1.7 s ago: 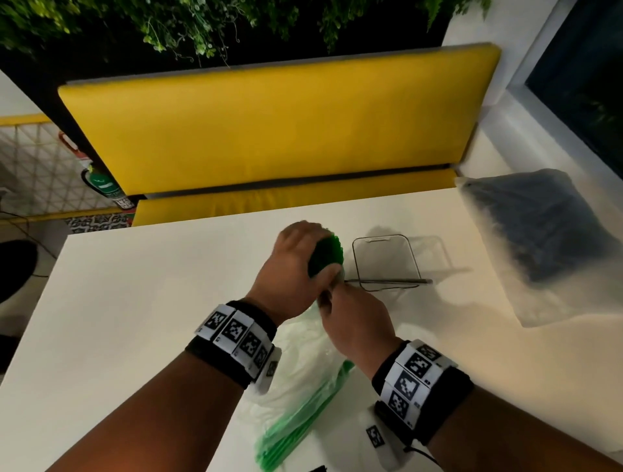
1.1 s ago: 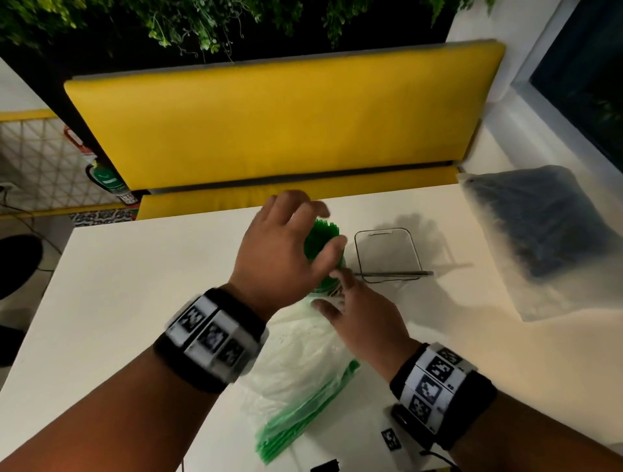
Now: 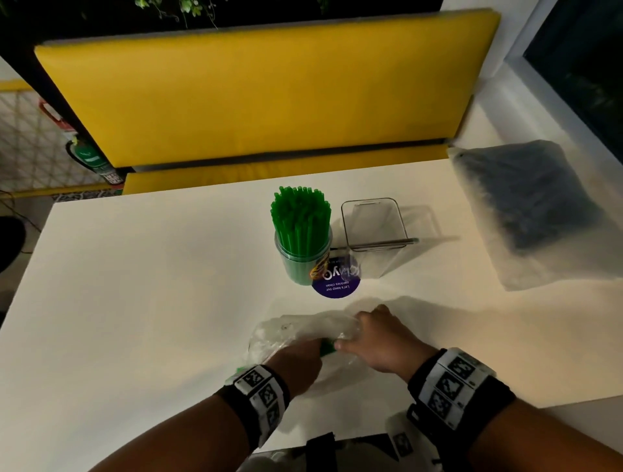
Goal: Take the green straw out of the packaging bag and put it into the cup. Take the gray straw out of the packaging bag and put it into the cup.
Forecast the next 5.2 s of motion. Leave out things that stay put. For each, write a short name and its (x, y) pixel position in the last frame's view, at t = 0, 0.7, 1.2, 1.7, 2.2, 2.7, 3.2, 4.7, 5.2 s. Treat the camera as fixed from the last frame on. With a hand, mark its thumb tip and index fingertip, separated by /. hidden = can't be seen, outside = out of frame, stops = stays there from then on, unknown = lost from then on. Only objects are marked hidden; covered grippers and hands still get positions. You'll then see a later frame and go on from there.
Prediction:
bunch of green straws: (325, 347) (329, 340) (328, 322) (239, 226) (263, 161) (263, 159) (292, 205) hidden hidden
small clear plastic bag: (300, 336) (295, 325) (341, 327) (312, 309) (312, 309) (312, 309) (312, 309) (337, 327) hidden
left hand: (318, 350)/(325, 342) (326, 339)/(336, 319) (345, 329)/(342, 323) (239, 177)/(251, 207) (281, 125)/(280, 146) (280, 129)/(275, 141) (314, 209)/(295, 190) (330, 199)/(312, 172) unknown
right hand: (334, 344)/(351, 325) (339, 318)/(333, 322) (356, 317)/(369, 305) (360, 306)/(406, 284) (311, 257)/(314, 253) (311, 255)/(314, 254) (308, 253)/(313, 254) (301, 358)/(310, 302) unknown

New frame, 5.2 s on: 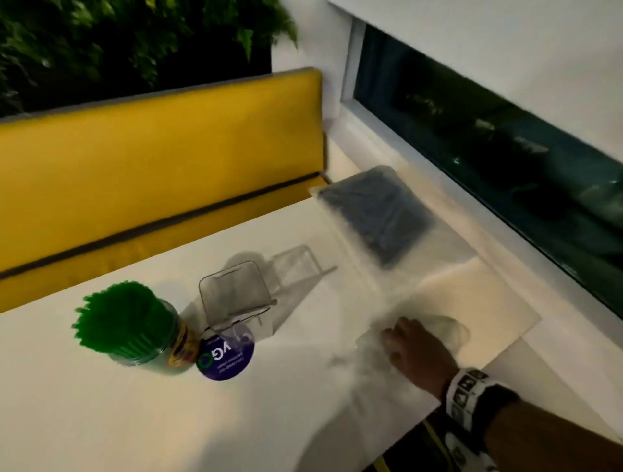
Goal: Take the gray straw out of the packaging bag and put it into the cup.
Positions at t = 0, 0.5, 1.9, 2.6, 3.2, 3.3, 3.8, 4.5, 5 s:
frosted bag of gray straws: (387, 226) (387, 226) hidden outside (181, 463) (196, 464) (191, 455) (190, 447) (191, 471)

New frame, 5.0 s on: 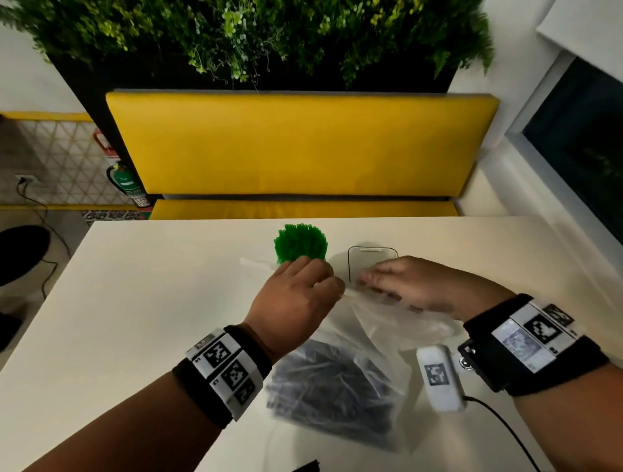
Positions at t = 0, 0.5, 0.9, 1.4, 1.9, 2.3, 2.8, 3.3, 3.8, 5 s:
frosted bag of gray straws: (341, 368) (351, 367) (336, 391) (340, 386) (349, 385) (332, 392) (313, 371) (324, 364) (325, 348) (349, 353)
left hand: (334, 292)/(334, 289) (363, 420)/(344, 409) (356, 380)/(351, 334) (331, 426)/(340, 360) (313, 414)/(326, 391) (354, 368)/(356, 368) (339, 371)/(335, 364) (358, 361)/(365, 362) (357, 339)/(350, 341) (375, 182)/(374, 177)
right hand: (356, 277)/(357, 288) (380, 285)/(370, 288) (354, 347)/(338, 297) (363, 347)/(357, 366) (376, 333)/(375, 330) (340, 340)/(341, 340) (358, 365)/(344, 357) (385, 343)/(366, 335) (360, 341)/(358, 322) (386, 335)/(380, 291)

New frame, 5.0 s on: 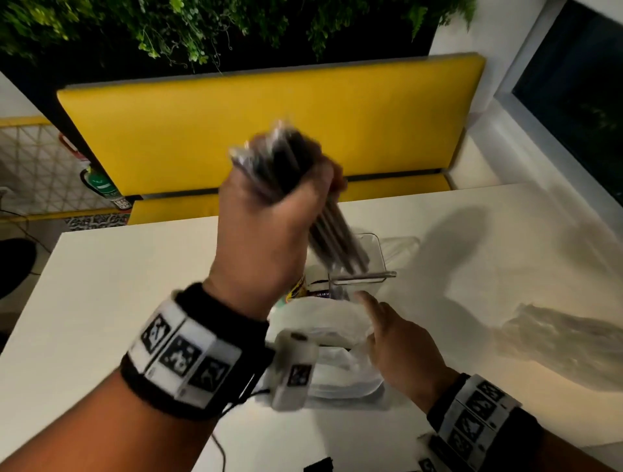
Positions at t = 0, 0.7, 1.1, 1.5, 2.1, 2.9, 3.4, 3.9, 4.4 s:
frosted bag of gray straws: (331, 355) (329, 353) (309, 354) (289, 365) (292, 371) (323, 378) (327, 380) (327, 384) (304, 359)
bunch of wrapped gray straws: (307, 200) (351, 248) (339, 254) (339, 254) (339, 254) (339, 254) hidden hidden hidden
bunch of wrapped gray straws: hidden hidden hidden hidden (337, 374) (322, 210) (364, 249) hidden hidden
left hand: (324, 174)/(321, 169) (363, 267)/(335, 207) (328, 348)/(341, 349) (323, 375)/(320, 373) (340, 371)/(327, 374) (343, 172)/(334, 163) (364, 250)/(334, 197) (353, 325)/(354, 328) (340, 389)/(335, 381)
right hand: (371, 332)/(360, 286) (373, 327)/(361, 278) (358, 341)/(353, 351) (340, 363)/(327, 383) (357, 363)/(330, 370) (372, 331)/(364, 275) (375, 330)/(365, 275) (373, 338)/(356, 290) (354, 362)/(326, 343)

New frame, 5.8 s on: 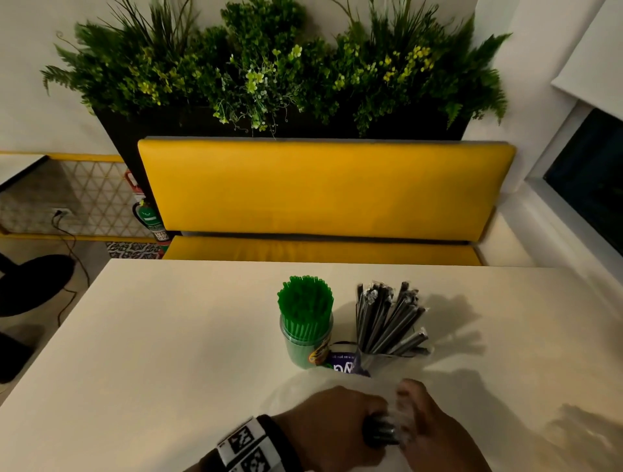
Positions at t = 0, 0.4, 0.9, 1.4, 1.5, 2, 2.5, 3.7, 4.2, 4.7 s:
frosted bag of gray straws: (326, 404) (354, 425) (353, 424) (354, 421) (356, 420) (349, 426) (351, 436) hidden hidden hidden
bunch of wrapped gray straws: (383, 429) (390, 277) (377, 274) (388, 292) (396, 309) hidden hidden hidden hidden hidden
left hand: (385, 441)/(390, 426) (413, 263)/(408, 258) (391, 241)/(385, 237) (414, 274)/(399, 269) (414, 312)/(398, 290) (413, 334)/(415, 278) (441, 335)/(455, 289) unknown
right hand: (377, 465)/(384, 411) (388, 397)/(389, 338) (397, 394)/(390, 339) (402, 393)/(394, 339) (398, 395)/(393, 340) (397, 394)/(393, 340) (396, 394)/(392, 352) unknown

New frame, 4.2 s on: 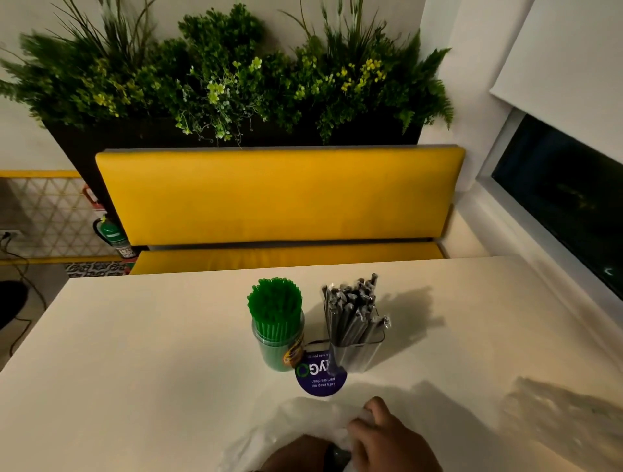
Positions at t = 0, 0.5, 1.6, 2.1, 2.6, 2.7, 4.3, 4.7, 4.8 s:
frosted bag of gray straws: hidden hidden (326, 420) (331, 421) (327, 426) (326, 432) (295, 441) (329, 451) (327, 450)
bunch of wrapped gray straws: hidden hidden (340, 265) (354, 302) hidden hidden hidden hidden hidden

